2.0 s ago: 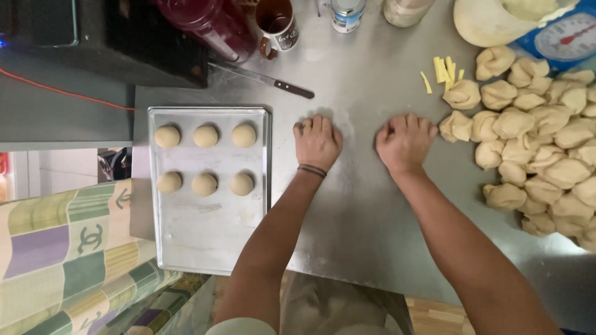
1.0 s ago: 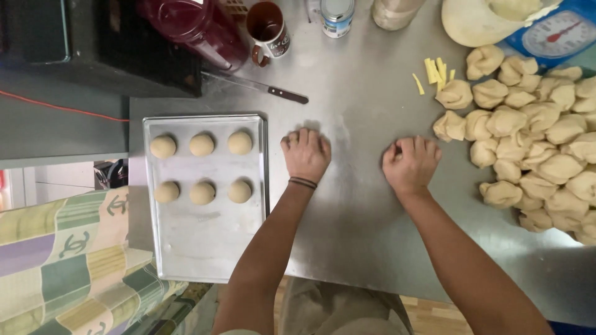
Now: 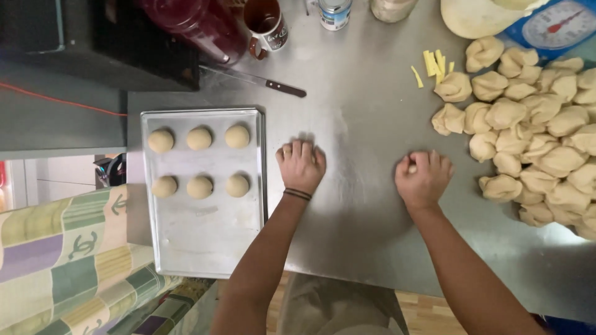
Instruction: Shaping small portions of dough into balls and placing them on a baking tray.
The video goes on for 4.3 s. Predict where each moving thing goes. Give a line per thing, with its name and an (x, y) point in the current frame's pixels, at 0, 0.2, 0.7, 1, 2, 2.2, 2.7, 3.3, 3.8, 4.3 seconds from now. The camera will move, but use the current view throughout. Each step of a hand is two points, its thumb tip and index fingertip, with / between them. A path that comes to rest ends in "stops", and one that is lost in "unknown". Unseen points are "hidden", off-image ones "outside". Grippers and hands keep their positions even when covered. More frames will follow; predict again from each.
round dough ball: hidden hidden (302, 222) hidden hidden hidden hidden hidden (160, 229) (158, 222)
round dough ball: (413, 168) (415, 194) (420, 257) (418, 189) (407, 144) (403, 159) (400, 171) (415, 175) (215, 231) (210, 225)
left hand: (315, 150)/(310, 151) (325, 124)/(321, 123) (308, 211)/(305, 209) (316, 153)/(313, 153) (332, 125)/(329, 125) (335, 145)/(331, 140) (339, 153)/(333, 146) (331, 165)/(330, 156) (175, 224)/(157, 220) (176, 221)/(153, 213)
right hand: (407, 162)/(413, 163) (398, 132)/(403, 132) (411, 244)/(420, 247) (414, 181)/(420, 183) (405, 138)/(409, 142) (399, 158)/(403, 160) (398, 171)/(401, 168) (397, 186)/(422, 160) (203, 247)/(198, 227) (194, 203)/(173, 184)

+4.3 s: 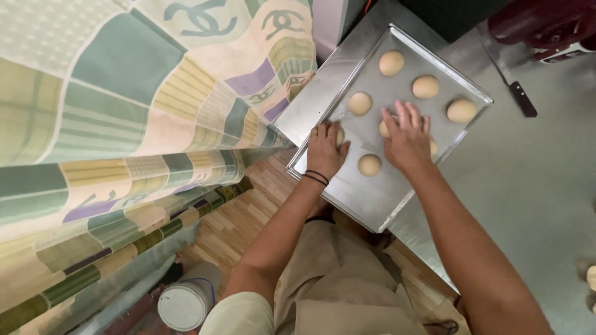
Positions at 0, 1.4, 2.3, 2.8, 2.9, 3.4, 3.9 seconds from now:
round dough ball: (337, 136) (356, 145) stops
round dough ball: (386, 128) (551, 207) (550, 219) (540, 221) (529, 261) (567, 173) (551, 218)
left hand: (346, 144)/(337, 124) (468, 224)/(469, 209) (472, 220)/(472, 207) (459, 223)/(466, 207) stops
right hand: (385, 143)/(385, 115) (551, 196)/(563, 202) (552, 209)/(557, 212) (539, 213)/(547, 219) (529, 247)/(538, 253) (565, 168)/(575, 171) (549, 207)/(556, 211)

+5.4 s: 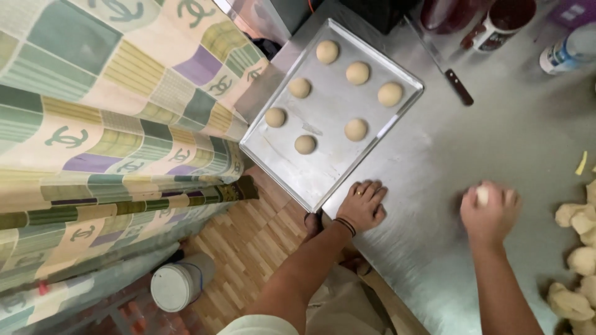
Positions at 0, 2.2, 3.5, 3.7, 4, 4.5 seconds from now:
round dough ball: (482, 195) (321, 108) stops
small dough portion: hidden (540, 283) (376, 207) hidden hidden hidden
small dough portion: hidden hidden (438, 297) (472, 277) (489, 241) (461, 300)
left hand: (382, 205)/(387, 188) (500, 298)/(523, 281) (381, 212)/(384, 189) (405, 193)/(404, 179) (409, 196)/(403, 189) (377, 202)/(372, 197)
right hand: (478, 189)/(484, 185) outside (433, 289)/(444, 290) (471, 266)/(487, 268) (486, 242)/(494, 251) (467, 292)/(475, 297)

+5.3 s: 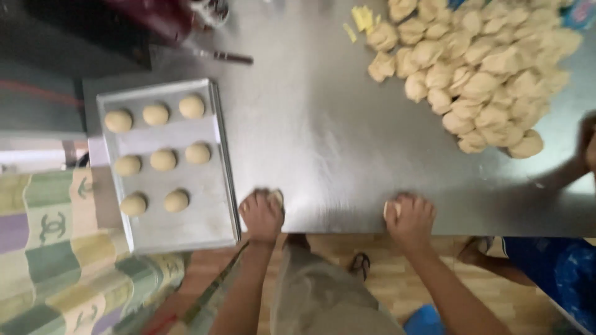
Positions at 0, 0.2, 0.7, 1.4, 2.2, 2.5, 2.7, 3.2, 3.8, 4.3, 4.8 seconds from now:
small dough portion: (276, 198) hidden hidden hidden hidden hidden hidden hidden (272, 192) (273, 189) (273, 185)
small dough portion: (393, 209) (387, 177) hidden hidden hidden hidden hidden hidden (390, 198) (389, 193) (387, 186)
left hand: (274, 202)/(265, 199) (273, 171)/(267, 171) (282, 150)/(276, 145) (275, 111)/(269, 115) (274, 113)/(267, 117) (287, 106)/(279, 110) (282, 187)/(276, 184) (277, 128)/(271, 130) (276, 190)/(269, 188) (290, 95)/(282, 99) (272, 186)/(266, 180)
right hand: (388, 206)/(398, 205) (383, 178)/(386, 175) (346, 131)/(354, 135) (349, 116)/(358, 113) (353, 121)/(364, 123) (337, 98)/(348, 104) (364, 183)/(372, 181) (359, 131)/(366, 132) (386, 199)/(393, 198) (352, 120)/(357, 123) (380, 186)/(389, 185)

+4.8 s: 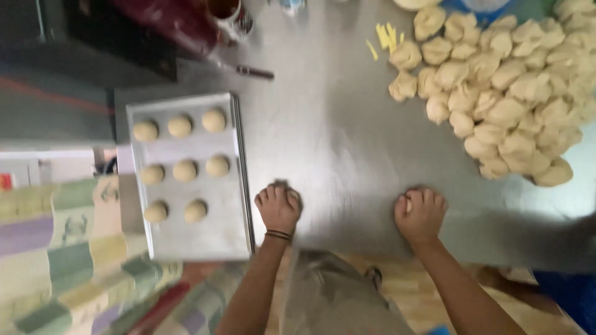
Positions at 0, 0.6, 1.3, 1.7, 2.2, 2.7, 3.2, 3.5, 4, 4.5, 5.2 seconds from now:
small dough portion: (409, 205) (403, 187) (396, 166) (398, 166) (400, 167) hidden hidden hidden hidden hidden hidden
left hand: (291, 197)/(285, 191) (309, 120)/(303, 120) (295, 138)/(290, 136) (306, 154)/(301, 151) (297, 144)/(291, 145) (303, 179)/(301, 174) (297, 124)/(292, 124) (308, 114)/(301, 115) (289, 176)/(285, 176) (305, 152)/(299, 147) (302, 116)/(297, 117)
right hand: (401, 204)/(410, 203) (368, 120)/(377, 127) (390, 162)/(395, 161) (380, 150)/(385, 155) (395, 160)/(400, 159) (381, 176)/(387, 179) (387, 143)/(396, 144) (374, 111)/(382, 118) (397, 189)/(402, 188) (378, 154)/(383, 160) (379, 125)/(384, 128)

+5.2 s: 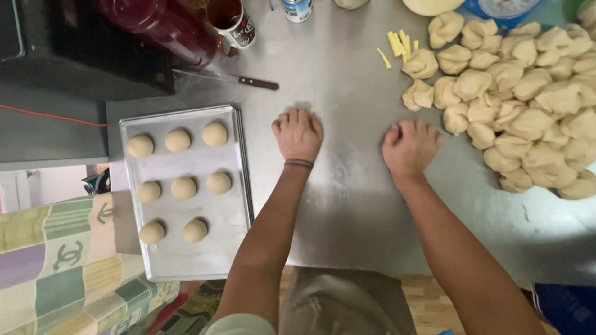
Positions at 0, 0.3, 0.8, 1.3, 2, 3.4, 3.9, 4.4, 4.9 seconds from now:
small dough portion: hidden (419, 225) (424, 235) (430, 245) hidden hidden (406, 200) (415, 220) (425, 240)
left hand: (311, 121)/(305, 123) (305, 206)/(301, 201) (306, 127)/(302, 127) (300, 218)/(294, 210) (317, 137)/(311, 134) (293, 161)/(287, 157) (300, 186)/(295, 181) (296, 130)/(289, 127) (295, 209)/(290, 203)
right hand: (395, 130)/(401, 133) (412, 211)/(421, 212) (414, 159)/(420, 161) (417, 229)/(426, 230) (399, 143)/(402, 150) (413, 159)/(418, 164) (402, 193)/(409, 193) (411, 158)/(418, 160) (414, 223)/(424, 225)

